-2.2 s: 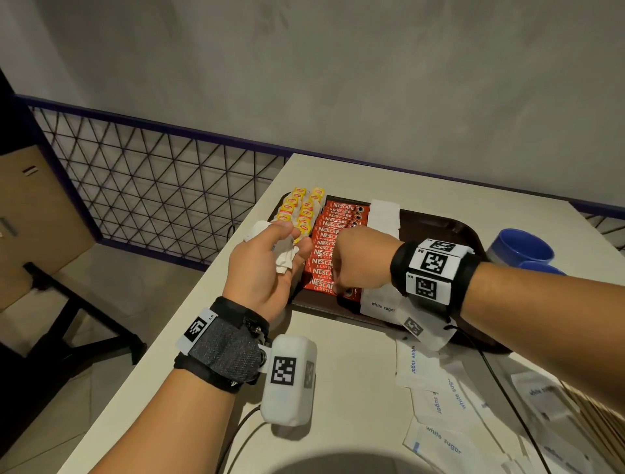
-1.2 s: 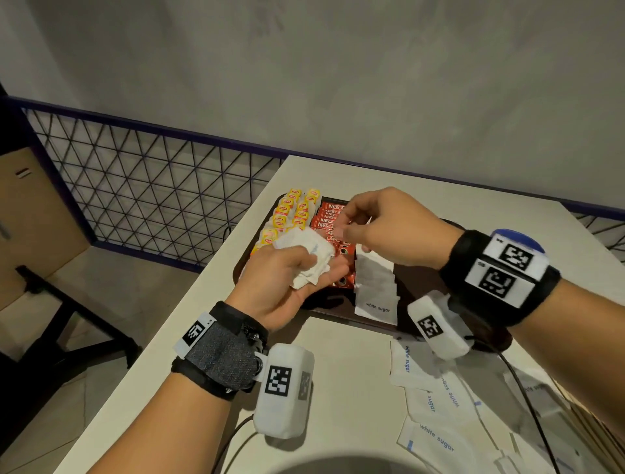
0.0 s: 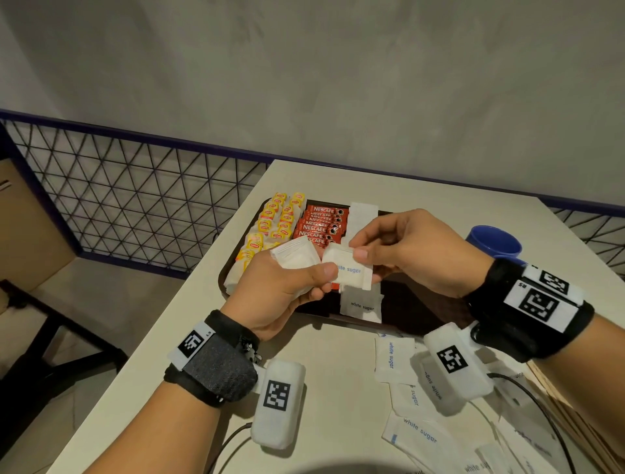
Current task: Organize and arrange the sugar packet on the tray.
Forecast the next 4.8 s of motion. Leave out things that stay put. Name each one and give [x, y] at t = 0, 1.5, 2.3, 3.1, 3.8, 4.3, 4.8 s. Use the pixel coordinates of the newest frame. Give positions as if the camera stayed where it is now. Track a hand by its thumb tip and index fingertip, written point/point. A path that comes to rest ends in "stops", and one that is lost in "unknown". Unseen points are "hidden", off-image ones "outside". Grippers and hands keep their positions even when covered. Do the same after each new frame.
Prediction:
small stack of white sugar packets: [297, 255] [283, 258] [295, 257] [280, 254] stops
white sugar packet: [348, 267] [358, 297] hidden hidden hidden hidden hidden
white sugar packet: hidden hidden [337, 263] [357, 303] stops
left hand: [331, 268]/[327, 254] [308, 256]/[308, 245] [332, 274]/[333, 247] [310, 251]/[309, 248] [306, 250]/[306, 245] stops
right hand: [357, 253]/[353, 249] [366, 289]/[362, 282] [353, 259]/[346, 240] [356, 301]/[358, 292] [392, 255]/[381, 252] [388, 253]/[382, 253] [385, 231]/[383, 234]

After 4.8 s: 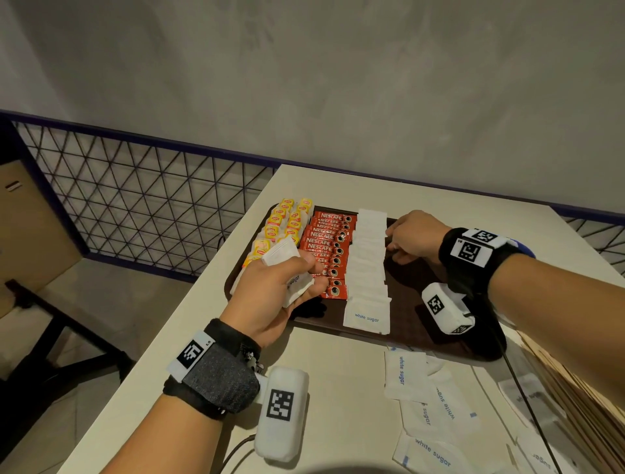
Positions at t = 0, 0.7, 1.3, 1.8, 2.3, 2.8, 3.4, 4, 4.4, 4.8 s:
small stack of white sugar packets: [287, 261] [287, 259] [288, 259] [288, 259] [287, 260] [286, 261] [288, 261] [287, 262] [306, 268] [412, 320]
left hand: [312, 260]/[313, 256] [312, 260]/[312, 258] [313, 260]/[313, 254] [313, 259]/[313, 253] [313, 259]/[314, 254] [311, 259]/[313, 256] [312, 261]/[312, 257] [312, 260]/[312, 256] [311, 287]/[334, 257] [410, 362]/[459, 285]
right hand: [395, 240]/[392, 242] [397, 261]/[386, 265] [402, 263]/[392, 264] [396, 280]/[386, 285] [395, 273]/[387, 278] [393, 236]/[394, 230] [401, 236]/[395, 250] [393, 239]/[386, 249] [401, 245]/[391, 239] [474, 320]/[478, 305]

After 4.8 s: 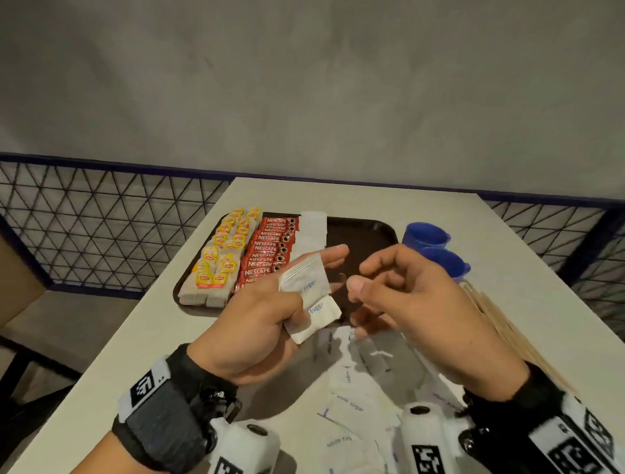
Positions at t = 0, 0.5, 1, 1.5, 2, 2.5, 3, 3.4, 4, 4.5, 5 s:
small stack of white sugar packets: [309, 293] [374, 317] [382, 287] [387, 294] [408, 280] [407, 293] [404, 301] [397, 293] [389, 286] [350, 217] [339, 227]
white sugar packet: hidden hidden [378, 312] [381, 314] [367, 248] [348, 222] [343, 219] [354, 216] [354, 216] hidden hidden
left hand: [306, 325]/[345, 262] [384, 351]/[375, 304] [353, 289]/[355, 305] [370, 337]/[371, 295] [353, 236]/[352, 235] [338, 217]/[337, 215] [336, 212]/[335, 210] [357, 198]/[356, 199] [376, 280]/[377, 278] [348, 210]/[345, 209] [333, 221]/[335, 217]
right hand: [348, 285]/[358, 275] [389, 325]/[382, 308] [398, 292]/[394, 276] [399, 303]/[398, 285] [428, 274]/[420, 277] [420, 284]/[419, 285] [412, 296]/[413, 298] [409, 298]/[411, 287] [418, 294]/[415, 289] [413, 297]/[412, 284] [411, 290]/[414, 282]

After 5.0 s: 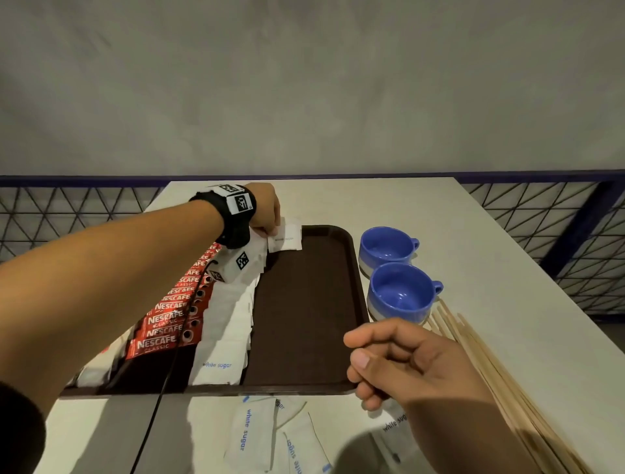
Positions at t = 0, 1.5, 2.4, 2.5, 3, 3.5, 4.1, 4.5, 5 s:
small stack of white sugar packets: [285, 237] [276, 248] stops
bunch of white sugar packets: hidden outside outside outside outside outside [252, 468] [253, 447] outside
handful of white sugar packets: hidden outside outside outside outside [339, 429] [298, 464] [311, 473] hidden
left hand: [274, 233]/[276, 228] outside outside outside outside outside outside outside/[266, 473] outside
right hand: [344, 354]/[345, 345] outside outside outside outside outside/[286, 450] outside outside outside

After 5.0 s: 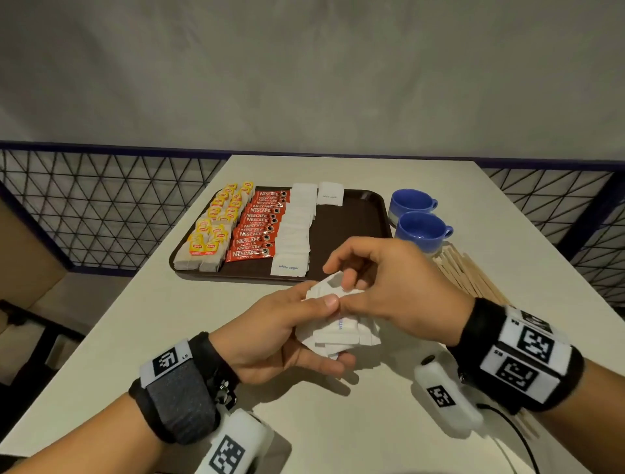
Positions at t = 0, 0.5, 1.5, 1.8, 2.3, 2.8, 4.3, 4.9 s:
bunch of white sugar packets: [337, 321] [302, 268] [282, 293] [288, 294] [290, 305] [288, 309] [232, 300] [224, 312]
white sugar packet: hidden [409, 314] [370, 318] [373, 318] [374, 314] [315, 285] hidden hidden
small pile of white sugar packets: [334, 313] [334, 313] [334, 313] [334, 313] [334, 313] [334, 313] [325, 356] [318, 360]
left hand: [339, 300]/[357, 294] [287, 261]/[307, 252] [289, 301]/[295, 273] [297, 310]/[305, 273] [294, 295]/[297, 268] [280, 253]/[318, 263] [244, 301]/[253, 277] [235, 306]/[244, 286]
right hand: [330, 311]/[328, 275] [403, 299]/[399, 303] [383, 334]/[366, 309] [381, 327]/[361, 309] [383, 311]/[380, 309] [316, 283]/[309, 265] [344, 345]/[335, 317] [306, 354]/[284, 322]

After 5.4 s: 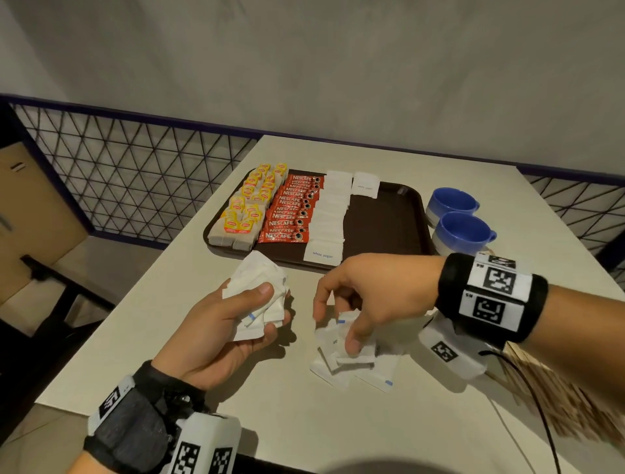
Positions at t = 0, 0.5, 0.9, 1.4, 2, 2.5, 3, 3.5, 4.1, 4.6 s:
bunch of white sugar packets: [257, 293] [260, 293] [277, 295] [293, 303] [339, 254] [327, 201] [321, 217] [316, 215] [314, 211] [308, 215]
small pile of white sugar packets: [350, 352] [339, 364] [393, 369] [392, 360] [353, 229] hidden hidden hidden hidden hidden
white sugar packet: hidden hidden hidden hidden hidden [352, 178] [340, 191] [332, 192] [332, 194] [366, 184]
left hand: [271, 289]/[279, 273] [274, 288]/[281, 271] [291, 291]/[299, 275] [309, 301]/[312, 284] [355, 232]/[366, 224] [330, 177]/[345, 173] [322, 204]/[330, 185] [324, 194]/[330, 183] [320, 189]/[326, 180] [314, 193]/[318, 190]
right hand: [342, 355]/[317, 322] [342, 375]/[316, 347] [401, 391]/[352, 341] [393, 382]/[377, 343] [346, 248]/[351, 207] [353, 173]/[354, 155] [346, 194]/[344, 164] [342, 196]/[346, 176] [338, 191]/[335, 174] [373, 181]/[375, 180]

